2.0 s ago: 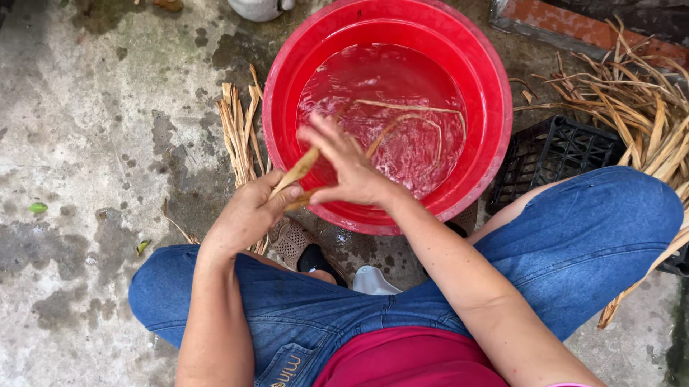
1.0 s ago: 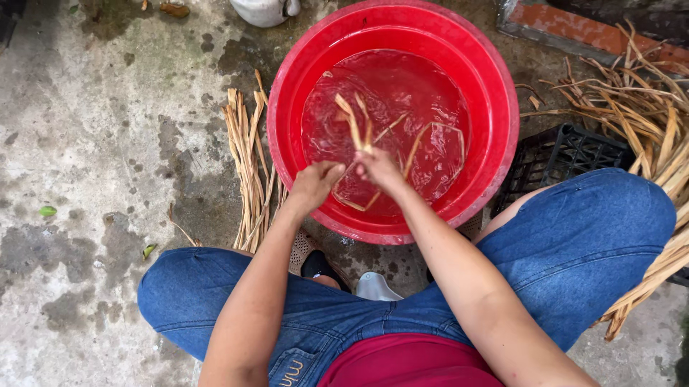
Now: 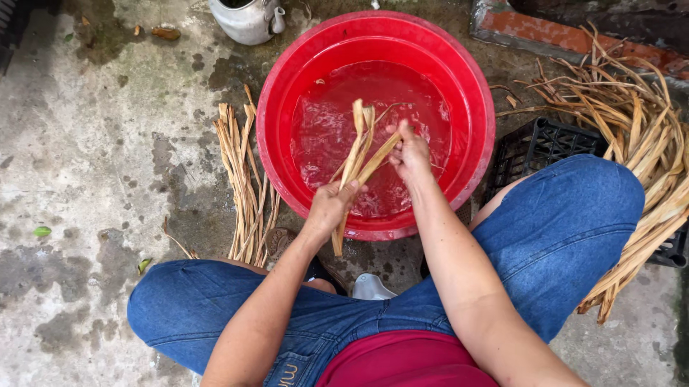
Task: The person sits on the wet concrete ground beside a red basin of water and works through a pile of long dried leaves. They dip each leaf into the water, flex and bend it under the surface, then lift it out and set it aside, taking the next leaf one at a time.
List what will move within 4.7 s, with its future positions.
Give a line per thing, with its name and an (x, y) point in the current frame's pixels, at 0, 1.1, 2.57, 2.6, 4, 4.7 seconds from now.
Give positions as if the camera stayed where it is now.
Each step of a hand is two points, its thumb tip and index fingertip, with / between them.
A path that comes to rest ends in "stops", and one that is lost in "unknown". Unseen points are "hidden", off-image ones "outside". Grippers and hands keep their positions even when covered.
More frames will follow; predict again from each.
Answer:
bunch of long dried leaves: (351, 174) (347, 156) (338, 162) (338, 163) (346, 163) (365, 182)
left hand: (357, 182)/(366, 191) (343, 179)/(340, 176) (335, 176)/(339, 179) (333, 179)/(336, 183) (344, 179)/(356, 189) (355, 202)/(356, 216)
right hand: (410, 121)/(393, 131) (340, 154)/(338, 166) (342, 154)/(334, 173) (340, 155)/(333, 175) (347, 148)/(338, 160) (408, 123)/(396, 133)

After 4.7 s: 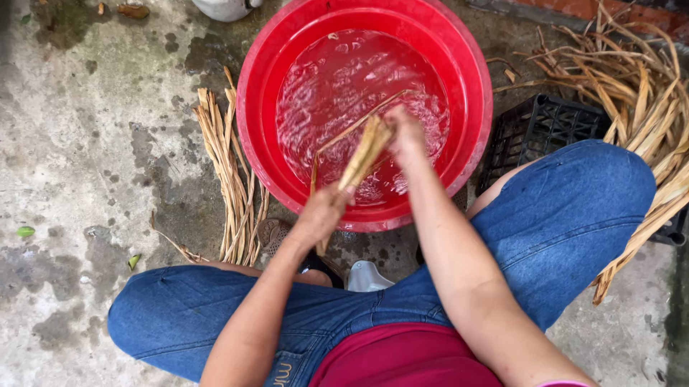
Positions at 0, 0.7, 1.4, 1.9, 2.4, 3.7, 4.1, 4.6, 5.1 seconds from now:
bunch of long dried leaves: (355, 168) (345, 51) (349, 89) (350, 134) (527, 19) hidden hidden hidden hidden
left hand: (345, 190)/(347, 204) (294, 136)/(258, 89) (359, 166)/(351, 165) (326, 120)/(331, 117) (334, 111)/(344, 110) (187, 143)/(187, 136) (256, 192)/(247, 188) (267, 193)/(252, 192) (223, 165)/(210, 165)
right hand: (398, 103)/(387, 114) (416, 75)/(418, 71) (393, 145)/(393, 153) (402, 137)/(389, 137) outside unknown

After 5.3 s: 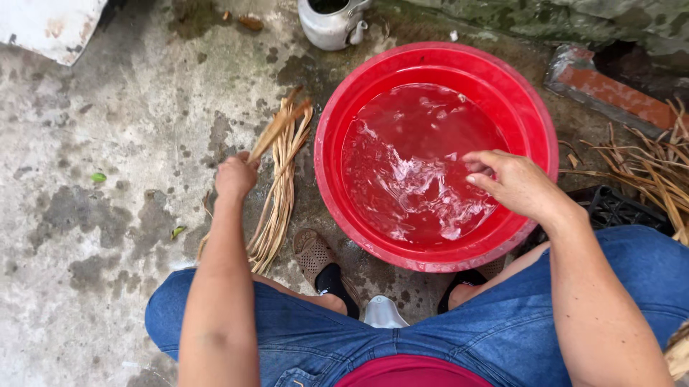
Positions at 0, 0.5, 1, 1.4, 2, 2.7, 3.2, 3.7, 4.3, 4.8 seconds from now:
bunch of long dried leaves: (258, 148) (270, 143) (435, 127) (425, 143) (422, 129) (461, 161) (413, 148) (379, 152) (446, 182) (375, 168)
left hand: (260, 157)/(252, 154) (368, 159)/(367, 152) (398, 187)/(386, 166) (425, 224)/(418, 209) (399, 201)/(399, 199) (415, 221)/(411, 236) (394, 211)/(392, 215) (357, 196)/(361, 198) (383, 229)/(385, 221) (351, 204)/(346, 214)
right hand: (470, 179)/(466, 156) (394, 183)/(395, 148) (437, 197)/(437, 201) (420, 208)/(418, 213) (429, 200)/(429, 199) (484, 173)/(461, 178) (400, 175)/(391, 188) (461, 163)/(449, 173) (430, 178)/(418, 189) (457, 163)/(443, 173)

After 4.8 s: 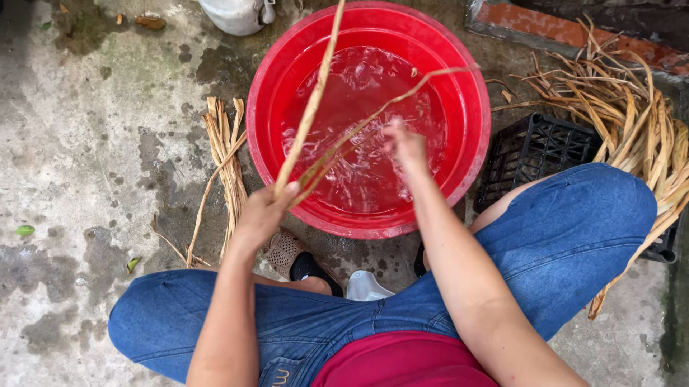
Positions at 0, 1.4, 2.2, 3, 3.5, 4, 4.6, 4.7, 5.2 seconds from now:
bunch of long dried leaves: (312, 145) (378, 153) (342, 160) (342, 162) (331, 205) (325, 140) (327, 174) (310, 169) (304, 171)
left hand: (296, 187)/(296, 199) (354, 213)/(339, 214) (337, 210)/(333, 225) (333, 225)/(320, 246) (243, 262)/(244, 275) (312, 197)/(307, 204) (267, 210)/(270, 215) (271, 207)/(268, 221) (277, 168)/(264, 159)
right hand: (393, 121)/(383, 135) (357, 156)/(354, 170) (319, 169)/(318, 175) (328, 153)/(328, 160) (412, 133)/(401, 137) (367, 137)/(359, 156) (404, 131)/(409, 141) (385, 126)/(405, 122) (324, 184)/(318, 188)

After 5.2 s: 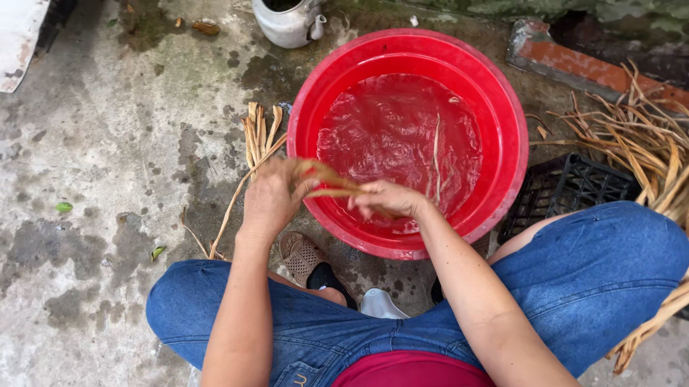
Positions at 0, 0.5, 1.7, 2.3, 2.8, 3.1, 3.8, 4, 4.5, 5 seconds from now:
bunch of long dried leaves: (339, 185) (383, 192) (376, 154) (391, 177) (374, 161) (392, 179) (377, 183) (382, 182) (378, 169) (389, 186)
left hand: (317, 181)/(305, 170) (344, 200)/(337, 192) (380, 171)/(377, 177) (389, 200)/(384, 201) (370, 180)/(371, 186) (381, 197)/(384, 200) (372, 194)/(380, 202) (378, 196)/(383, 205) (370, 184)/(382, 193) (380, 195)/(388, 206)
right hand: (355, 200)/(347, 203) (380, 213)/(377, 215) (385, 161)/(384, 167) (462, 144)/(450, 148) (383, 158)/(378, 170) (439, 139)/(427, 144) (450, 139)/(433, 142) (399, 152)/(392, 154) (376, 164)/(372, 168) (418, 145)/(409, 157)

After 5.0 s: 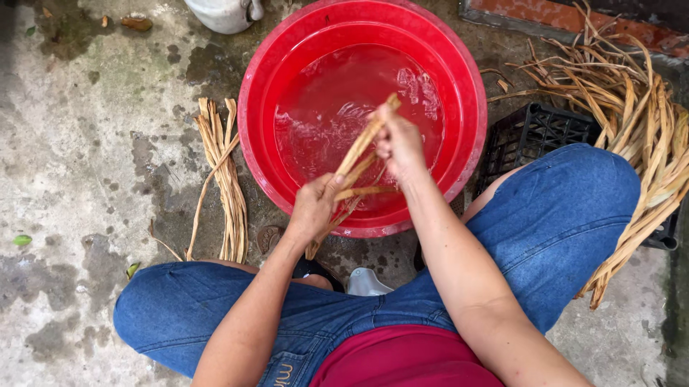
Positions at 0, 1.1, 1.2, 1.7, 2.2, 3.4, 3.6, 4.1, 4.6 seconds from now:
bunch of long dried leaves: (350, 163) (308, 151) (304, 146) (333, 154) (361, 173) (363, 156) (339, 160) (334, 118) (342, 137)
left hand: (342, 174)/(352, 183) (309, 162)/(321, 157) (306, 154)/(318, 155) (332, 166)/(340, 170) (356, 187)/(357, 199) (342, 192)/(338, 184) (342, 173)/(344, 182) (339, 118)/(352, 112) (356, 173)/(359, 191)
right hand: (374, 116)/(366, 130) (392, 105)/(375, 130) (358, 120)/(343, 153) (337, 139)/(333, 144) (394, 106)/(380, 117) (387, 147)/(385, 150) (366, 147)/(363, 151) (340, 176)/(331, 116) (339, 156)/(334, 153)

